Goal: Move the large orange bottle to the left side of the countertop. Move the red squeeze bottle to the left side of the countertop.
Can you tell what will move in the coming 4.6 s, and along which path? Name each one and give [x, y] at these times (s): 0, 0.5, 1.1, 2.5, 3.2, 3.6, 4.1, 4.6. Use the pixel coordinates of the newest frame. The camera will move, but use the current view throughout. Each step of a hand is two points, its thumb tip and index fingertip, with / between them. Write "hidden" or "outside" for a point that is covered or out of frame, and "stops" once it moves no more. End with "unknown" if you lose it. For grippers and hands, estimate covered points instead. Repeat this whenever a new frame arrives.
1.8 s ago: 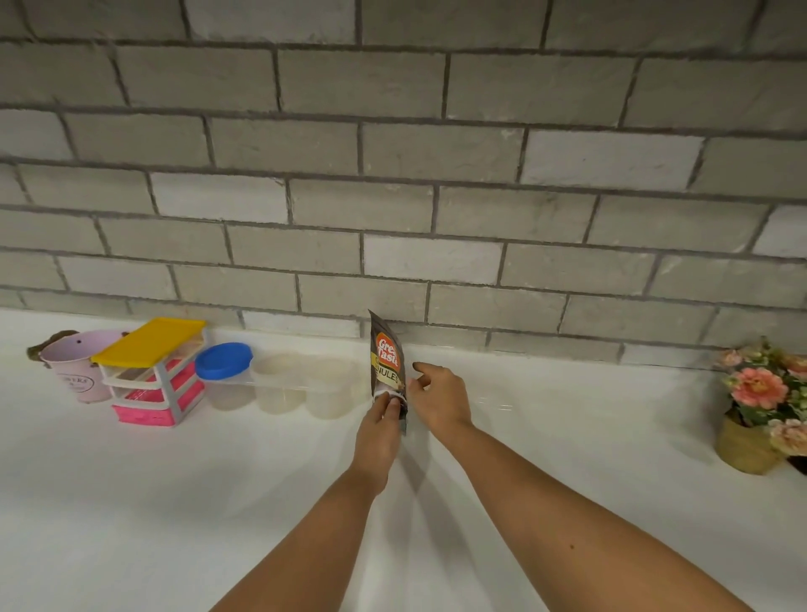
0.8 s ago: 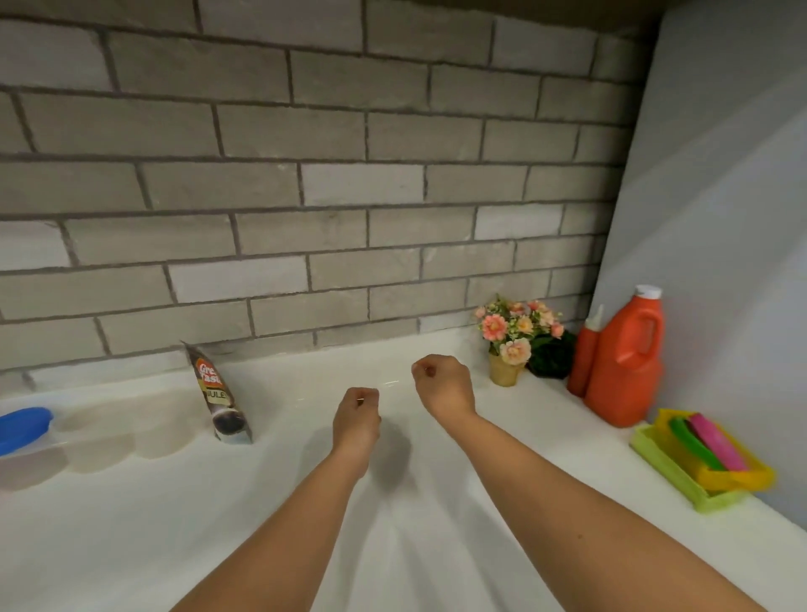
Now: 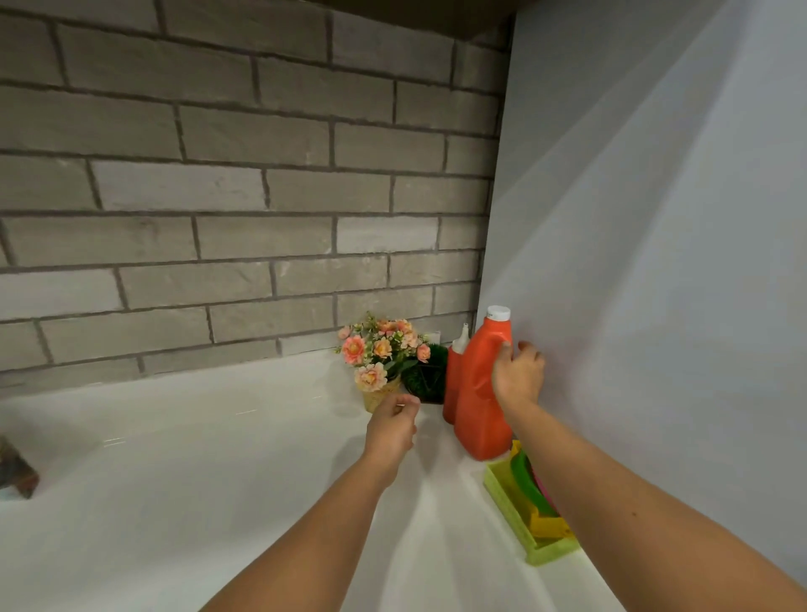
large orange bottle: [484, 389] [481, 389] [406, 397] [95, 401] [90, 396] [88, 405] stops
left hand: [414, 397]/[418, 400] [415, 395]/[416, 400] [387, 443]/[365, 420] [92, 442]/[71, 425] [97, 445]/[72, 435] [220, 400]/[214, 392] [407, 396]/[410, 390] [449, 391]/[434, 373]
right hand: [509, 340]/[521, 345] [503, 331]/[492, 345] [417, 324]/[407, 332] [61, 350]/[61, 365] [100, 356]/[106, 351] [257, 346]/[255, 345] [460, 339]/[481, 319] [446, 366]/[462, 348]

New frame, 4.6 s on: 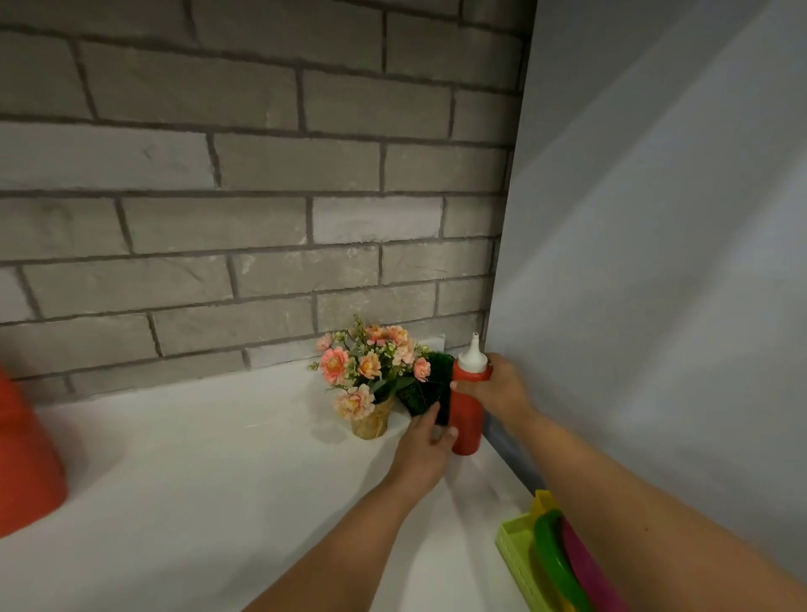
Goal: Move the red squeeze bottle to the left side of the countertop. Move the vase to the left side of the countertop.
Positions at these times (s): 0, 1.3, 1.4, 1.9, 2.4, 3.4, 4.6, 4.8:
red squeeze bottle: [469, 403] [170, 419] [135, 428] [101, 427] [93, 421] [95, 431] stops
gold vase with flowers: [369, 382] [369, 382] [369, 382] [369, 382] [369, 382] [369, 382] [274, 404] [219, 423]
left hand: [453, 421]/[435, 394] [174, 435]/[167, 425] [133, 444]/[124, 430] [84, 456]/[83, 456] [92, 456]/[81, 425] [296, 424]/[304, 418] [222, 416]/[258, 412] [169, 452]/[199, 434]
right hand: [449, 386]/[470, 361] [110, 396]/[157, 367] [72, 411]/[123, 377] [41, 417]/[89, 385] [44, 416]/[86, 379] [372, 416]/[397, 398] [265, 416]/[294, 395] [212, 442]/[237, 417]

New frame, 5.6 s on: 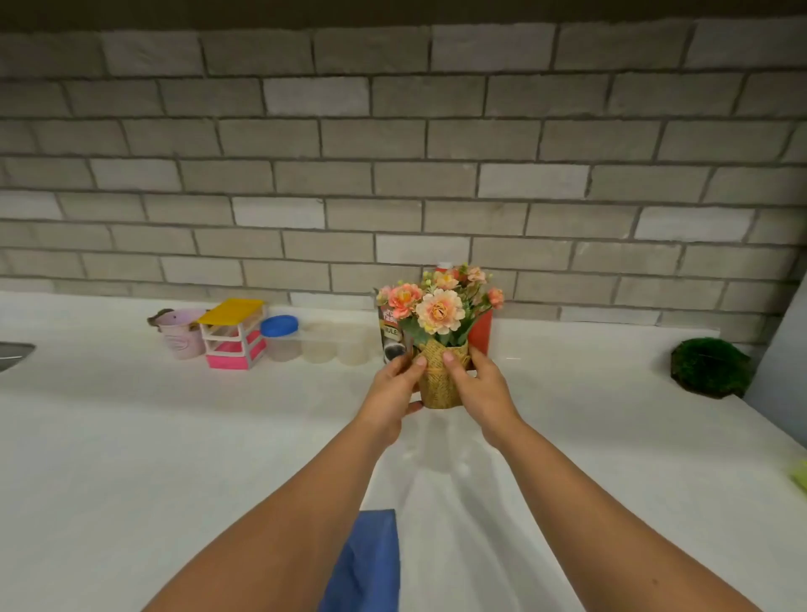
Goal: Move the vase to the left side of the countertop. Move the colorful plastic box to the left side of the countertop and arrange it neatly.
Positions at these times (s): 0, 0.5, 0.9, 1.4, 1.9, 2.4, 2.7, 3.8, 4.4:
gold vase with flowers: [440, 338] [239, 329] [160, 327] [140, 303] [150, 272] [175, 289] [172, 303] [178, 306] [178, 306]
left hand: [425, 357]/[426, 350] [219, 348]/[230, 339] [137, 345]/[152, 339] [121, 318]/[130, 315] [131, 287]/[139, 278] [155, 305]/[164, 295] [159, 317]/[162, 305] [179, 352]/[184, 354] [324, 373]/[333, 379]
right hand: [443, 349]/[446, 341] [239, 339]/[249, 335] [157, 336]/[175, 329] [138, 311]/[153, 308] [145, 284]/[159, 280] [169, 308]/[181, 297] [172, 323]/[187, 316] [198, 350]/[197, 355] [334, 391]/[332, 395]

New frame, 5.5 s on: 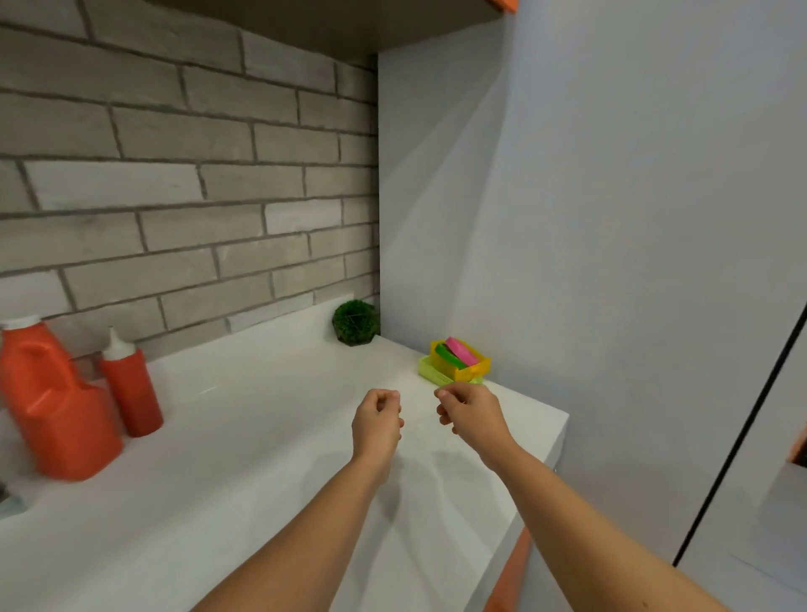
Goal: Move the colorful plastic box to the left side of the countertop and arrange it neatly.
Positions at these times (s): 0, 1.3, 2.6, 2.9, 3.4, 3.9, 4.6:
round pink lid: [462, 351] [448, 360] [140, 499] outside outside outside outside
round green lid: [449, 356] [431, 369] [97, 526] outside outside outside outside
yellow plastic drawer: [460, 366] [454, 375] [159, 526] outside outside outside outside
lime green plastic drawer: [438, 375] [450, 396] [160, 567] outside outside outside outside
left hand: [392, 393]/[398, 396] [417, 369]/[420, 382] [43, 537]/[128, 504] outside outside outside outside
right hand: [443, 391]/[432, 401] [451, 336]/[451, 353] [94, 467]/[111, 434] outside outside outside outside

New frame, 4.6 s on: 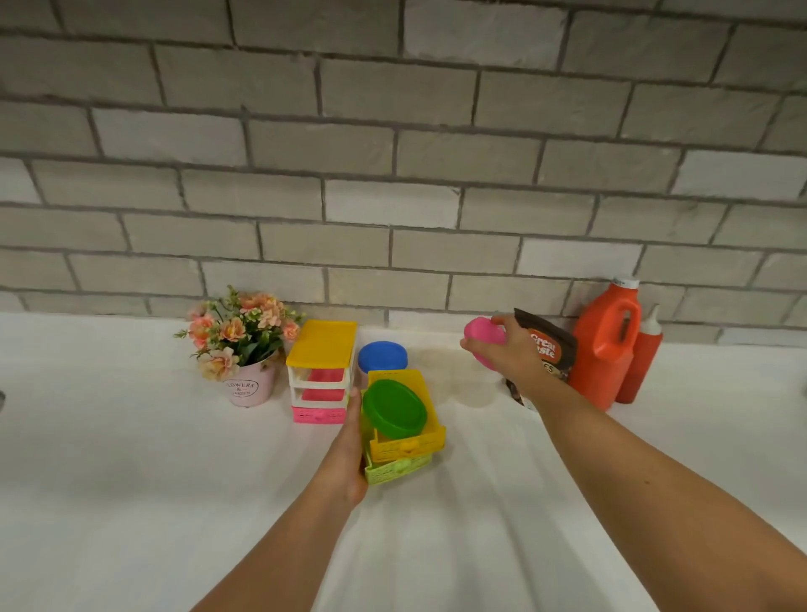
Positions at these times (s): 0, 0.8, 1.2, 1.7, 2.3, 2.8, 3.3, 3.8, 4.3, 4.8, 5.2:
round pink lid: [483, 339] [474, 355] [481, 360] stops
round green lid: [393, 408] [402, 408] [405, 404] [399, 399] [428, 349] [422, 354] [431, 357] stops
yellow plastic drawer: [407, 425] [412, 423] [414, 422] [413, 425] [402, 412] [398, 418] [380, 430] [327, 437] [306, 427] [304, 423] [307, 407]
lime green plastic drawer: [393, 464] [397, 461] [402, 457] [401, 457] [389, 461] [382, 468] [366, 479] [314, 491] [228, 470] [226, 463] [228, 461]
left hand: [360, 385]/[406, 399] [369, 387]/[410, 397] [378, 383]/[417, 394] [375, 384]/[411, 389] [362, 396]/[396, 403] [358, 404]/[388, 408] [336, 413]/[368, 422] [271, 439]/[314, 437] [183, 440]/[218, 450] [177, 429]/[218, 442] [186, 429]/[224, 440]
right hand: [460, 340]/[489, 319] [464, 358]/[469, 343] [401, 368]/[403, 340] [385, 418]/[381, 362] [415, 359]/[431, 333] [420, 358]/[416, 341] [390, 388]/[385, 361] [353, 457]/[348, 454] [325, 429]/[328, 436] [317, 430]/[326, 432] [318, 411]/[351, 356]

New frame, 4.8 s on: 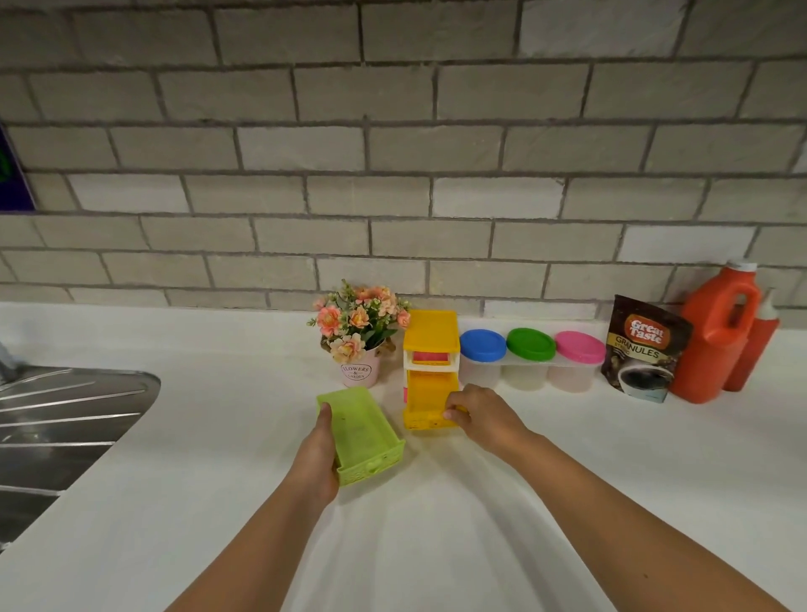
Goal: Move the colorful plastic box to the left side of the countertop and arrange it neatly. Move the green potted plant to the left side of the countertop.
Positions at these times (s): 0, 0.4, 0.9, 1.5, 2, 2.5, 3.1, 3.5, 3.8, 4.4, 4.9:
yellow plastic drawer: [431, 400] [429, 388] [427, 379] stops
lime green plastic drawer: [361, 435] [362, 433] [378, 430] [403, 415] [422, 392] [433, 388] [429, 365] stops
left hand: [326, 403]/[352, 417] [331, 403]/[357, 415] [346, 399]/[374, 411] [371, 382]/[401, 391] [397, 357]/[428, 366] [398, 348]/[402, 342] [411, 356]/[410, 338] [399, 346]/[408, 337] [405, 352]/[408, 339] [504, 373]/[499, 366] [792, 445]/[782, 441]
right hand: [443, 407]/[447, 410] [437, 392]/[462, 341] [436, 378]/[451, 348] [446, 369]/[451, 346] [427, 413]/[429, 387] [433, 407]/[456, 403] [443, 357]/[445, 324] [444, 351]/[444, 326] [443, 357]/[446, 326] [555, 376]/[556, 363] outside

